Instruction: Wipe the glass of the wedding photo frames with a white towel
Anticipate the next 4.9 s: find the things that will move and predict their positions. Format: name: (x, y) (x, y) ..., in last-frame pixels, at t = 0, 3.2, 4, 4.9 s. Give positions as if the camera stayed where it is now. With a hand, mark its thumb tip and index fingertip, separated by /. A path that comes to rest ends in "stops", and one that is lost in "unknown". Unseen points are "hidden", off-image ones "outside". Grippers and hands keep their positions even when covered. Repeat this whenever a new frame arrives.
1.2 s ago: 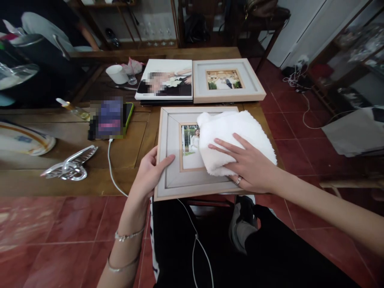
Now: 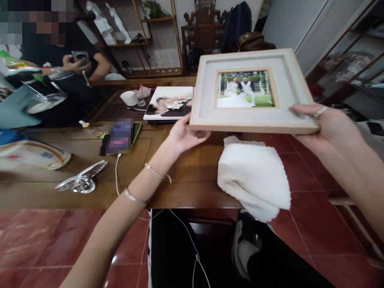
white fluffy towel: (253, 176) (253, 176) (262, 158) (236, 141)
light wooden frame with green garden wedding photo: (247, 90) (220, 101) stops
light wooden frame with golden arch wedding photo: hidden (176, 173) (178, 170) (201, 161)
left hand: (193, 112)/(204, 115) (147, 215)/(142, 207) (152, 213)/(147, 209) (162, 177)/(162, 178)
right hand: (288, 105)/(275, 102) (248, 98)/(252, 98) (243, 168)/(236, 154) (228, 157)/(218, 149)

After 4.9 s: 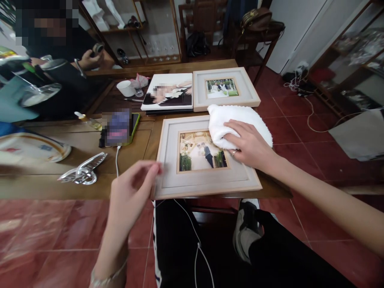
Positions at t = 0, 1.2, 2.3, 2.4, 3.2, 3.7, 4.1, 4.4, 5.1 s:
white fluffy towel: (239, 130) (228, 115) (230, 146) (230, 138) (242, 171) (231, 116) (237, 155) (230, 163) (227, 139)
left hand: (162, 167)/(162, 168) (175, 149)/(180, 138) (179, 150)/(184, 137) (179, 150)/(185, 136) stops
right hand: (231, 147)/(220, 138) (228, 133)/(209, 124) (218, 166)/(205, 151) (218, 154)/(206, 139) (231, 201)/(210, 191) (222, 130)/(209, 119) (223, 178)/(209, 167) (218, 188)/(201, 176) (219, 161)/(202, 152)

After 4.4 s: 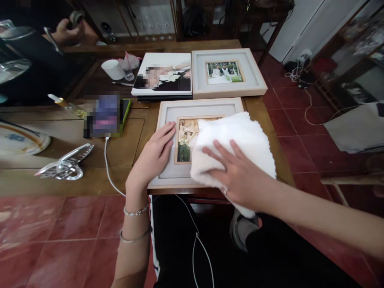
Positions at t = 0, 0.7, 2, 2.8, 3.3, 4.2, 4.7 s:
white fluffy towel: (234, 157) (231, 130) (238, 165) (226, 106) (232, 159) (251, 148) (185, 105)
left hand: (174, 141)/(180, 128) (174, 139)/(181, 127) (170, 139)/(179, 125) (171, 139)/(181, 127) (171, 138)/(179, 126) (170, 140)/(180, 126) (171, 141)/(184, 135)
right hand: (219, 182)/(200, 170) (221, 154)/(202, 144) (223, 200)/(201, 188) (215, 125)/(200, 115) (216, 185)/(197, 175) (233, 174)/(221, 164) (179, 123)/(165, 115)

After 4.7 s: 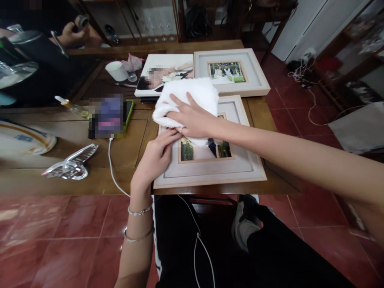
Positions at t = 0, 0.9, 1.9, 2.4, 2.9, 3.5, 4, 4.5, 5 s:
white fluffy towel: (187, 106) (248, 104) (238, 109) (252, 156) (234, 123) (238, 151) (231, 126) (226, 129) (227, 144)
right hand: (182, 124)/(168, 116) (244, 120)/(227, 118) (221, 125)/(211, 110) (225, 180)/(213, 168) (215, 139)/(205, 125) (218, 179)/(206, 170) (217, 147)/(202, 137) (217, 150)/(200, 149) (220, 168)/(198, 160)

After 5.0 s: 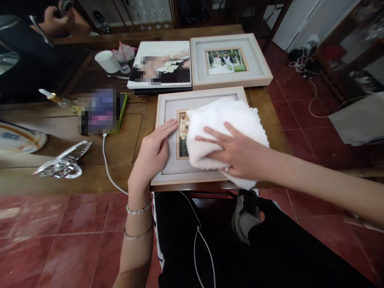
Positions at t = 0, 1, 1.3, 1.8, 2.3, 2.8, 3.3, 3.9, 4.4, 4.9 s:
white fluffy towel: (227, 138) (221, 153) (225, 102) (223, 158) (214, 112) (214, 143) (212, 116) (198, 135) (275, 137) (254, 88)
left hand: (168, 137)/(184, 125) (169, 136)/(183, 126) (169, 136)/(183, 127) (168, 136)/(179, 121) (168, 137)/(180, 121) (167, 136)/(177, 119) (168, 133)/(178, 116) (164, 128)/(171, 111) (171, 135)/(181, 119) (169, 136)/(181, 121)
right hand: (220, 163)/(197, 155) (209, 184)/(190, 175) (212, 126)/(196, 116) (209, 183)/(189, 182) (202, 134)/(186, 124) (201, 169)/(187, 168) (201, 136)/(184, 126) (188, 169)/(181, 166) (249, 173)/(241, 176) (238, 104)/(241, 117)

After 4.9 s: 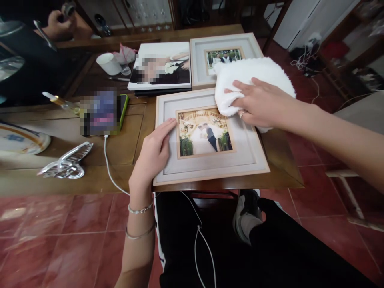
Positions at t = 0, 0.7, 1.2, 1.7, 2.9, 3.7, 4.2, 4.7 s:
white fluffy towel: (253, 88) (268, 145) (248, 90) (276, 161) (253, 96) (193, 89) (229, 119) (278, 162)
right hand: (238, 103)/(241, 117) (249, 159)/(242, 164) (236, 103)/(228, 102) (264, 189)/(264, 202) (240, 118)/(233, 119) (184, 116)/(182, 116) unknown

